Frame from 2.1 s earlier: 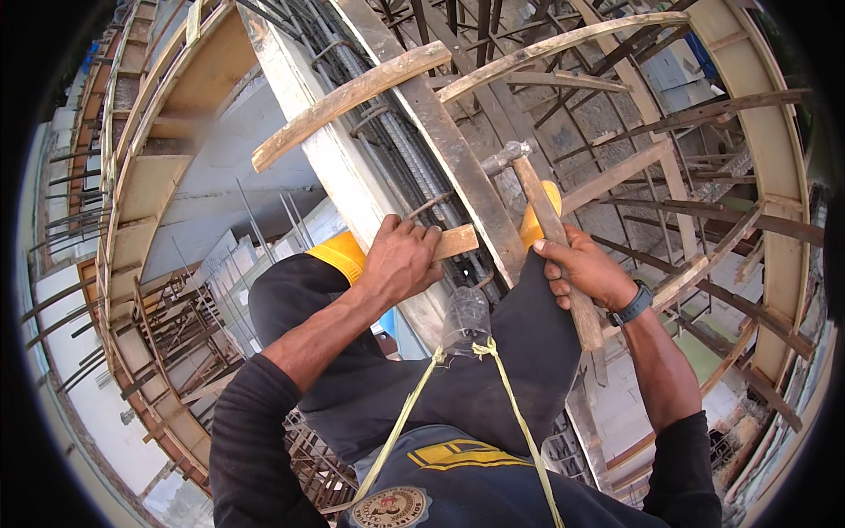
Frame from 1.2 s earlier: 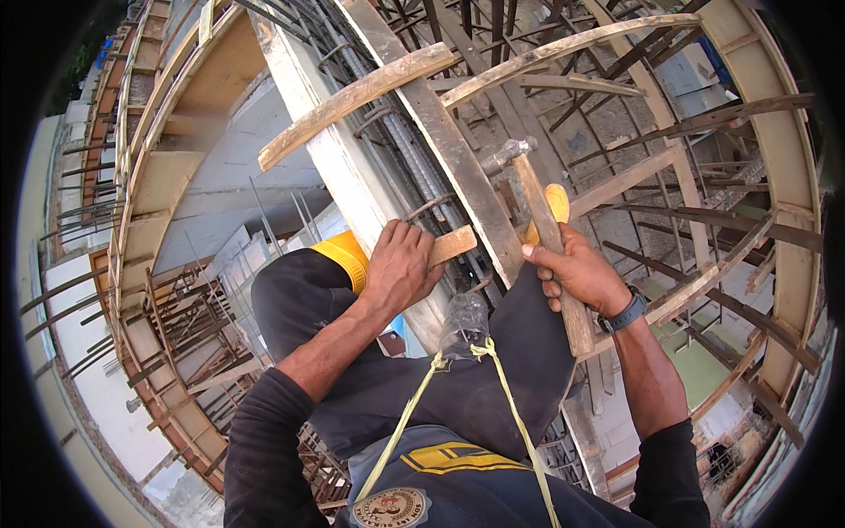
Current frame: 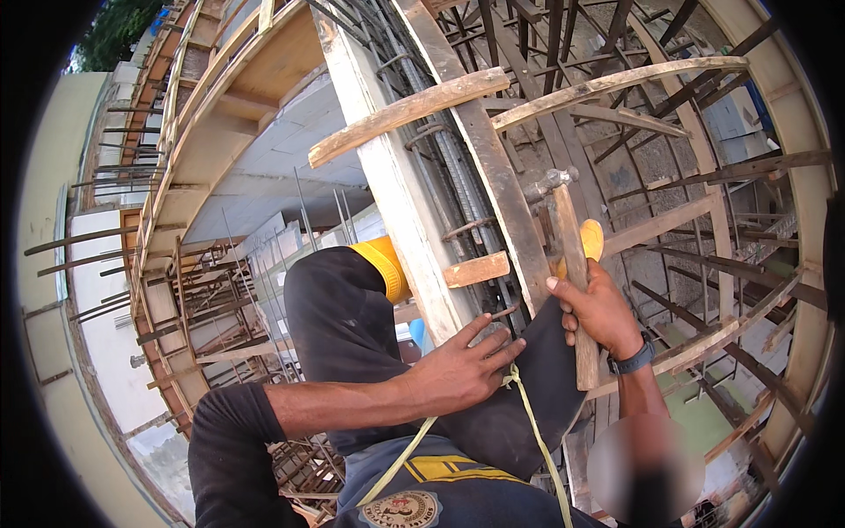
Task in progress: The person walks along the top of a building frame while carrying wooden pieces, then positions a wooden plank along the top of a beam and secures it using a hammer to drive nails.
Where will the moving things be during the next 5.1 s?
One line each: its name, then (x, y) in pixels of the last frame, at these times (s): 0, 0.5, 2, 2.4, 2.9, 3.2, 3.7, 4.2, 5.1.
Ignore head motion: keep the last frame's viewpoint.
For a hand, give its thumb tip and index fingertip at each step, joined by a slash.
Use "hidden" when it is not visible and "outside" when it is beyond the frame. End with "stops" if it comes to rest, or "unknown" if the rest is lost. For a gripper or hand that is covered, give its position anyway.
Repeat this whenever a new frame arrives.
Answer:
long steel nail: hidden hidden hidden hidden hidden (441, 285) (368, 147) hidden hidden
left hand: (489, 381)/(494, 365) (472, 355)/(478, 351) (488, 368)/(484, 359) (479, 383)/(475, 374) (469, 354)/(468, 343) (427, 277)/(419, 260) (348, 138)/(346, 125) (474, 385)/(491, 373) (491, 352)/(490, 331)

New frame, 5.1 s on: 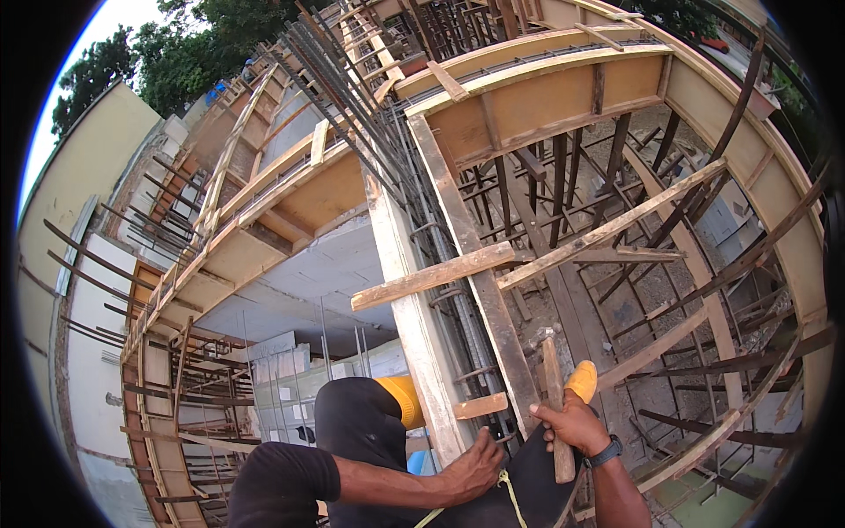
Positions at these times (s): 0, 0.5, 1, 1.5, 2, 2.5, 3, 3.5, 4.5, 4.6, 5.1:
ball-peen hammer with wooden handle: (556, 393) (551, 391) (552, 390) (557, 388) (556, 386) (555, 383) (542, 346) (457, 317) (424, 298) (414, 287) (469, 303)
steel nail: hidden hidden hidden hidden hidden (406, 356) (380, 267) (391, 276) stops
left hand: (487, 472)/(487, 455) (494, 474)/(493, 458) (491, 469)/(489, 452) (490, 471)/(488, 456) (488, 473)/(495, 453) (399, 361)/(414, 356) (389, 272)/(388, 269) (396, 279)/(396, 275) (396, 281)/(394, 276) (397, 282)/(394, 277) (410, 289)/(383, 275)
right hand: (532, 411)/(548, 408) (531, 406)/(548, 404) (532, 408)/(549, 405) (536, 409)/(550, 403) (536, 410)/(551, 404) (539, 410)/(550, 400) (529, 406)/(542, 393) (458, 358)/(467, 350) (432, 335)/(448, 320) (421, 332)/(439, 316) (465, 336)/(478, 331)

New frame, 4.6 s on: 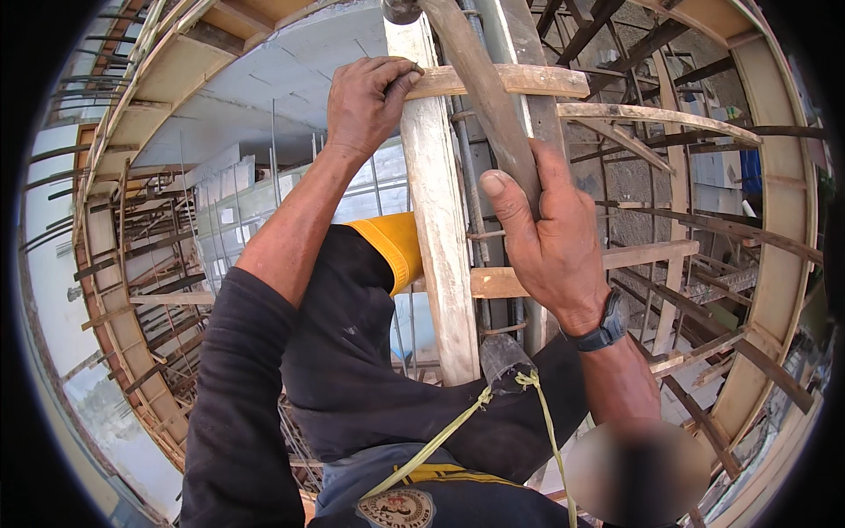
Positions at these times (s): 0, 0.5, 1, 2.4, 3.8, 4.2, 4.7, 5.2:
ball-peen hammer with wooden handle: (486, 92) (550, 144) (655, 177) (606, 211) (598, 340) (564, 395) (592, 368) (595, 336)
long narrow wooden plank: (473, 79) (474, 81) (477, 85) (490, 82) stops
left hand: (414, 79)/(410, 71) (433, 93)/(389, 66) (423, 113)/(381, 95) (565, 244)/(571, 233) (569, 237)/(546, 223) (567, 231)/(546, 220) stops
right hand: (490, 178)/(513, 153) (540, 197)/(546, 188) (667, 184)/(650, 198) (607, 211)/(590, 224) (589, 353)/(584, 374) (553, 433)/(555, 446) (587, 405)/(571, 422) (587, 344)/(572, 365)

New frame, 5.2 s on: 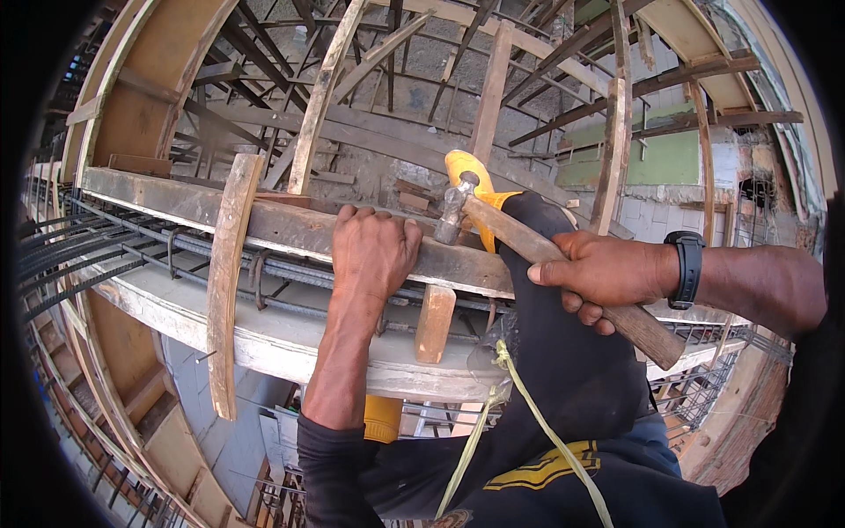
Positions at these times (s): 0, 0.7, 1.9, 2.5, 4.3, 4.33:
ball-peen hammer with wooden handle: (535, 248) (540, 177) (240, 263) (226, 312) (531, 252) (525, 246)
left hand: (406, 222)/(392, 236) (412, 227)/(398, 236) (423, 217)/(416, 192) (425, 225)/(415, 202) (421, 238)/(411, 232) (418, 237)/(408, 231)
right hand: (535, 272)/(555, 285) (547, 224)/(554, 243) (290, 317)/(303, 273) (269, 348)/(283, 301) (543, 285)/(556, 304) (534, 277)/(546, 290)

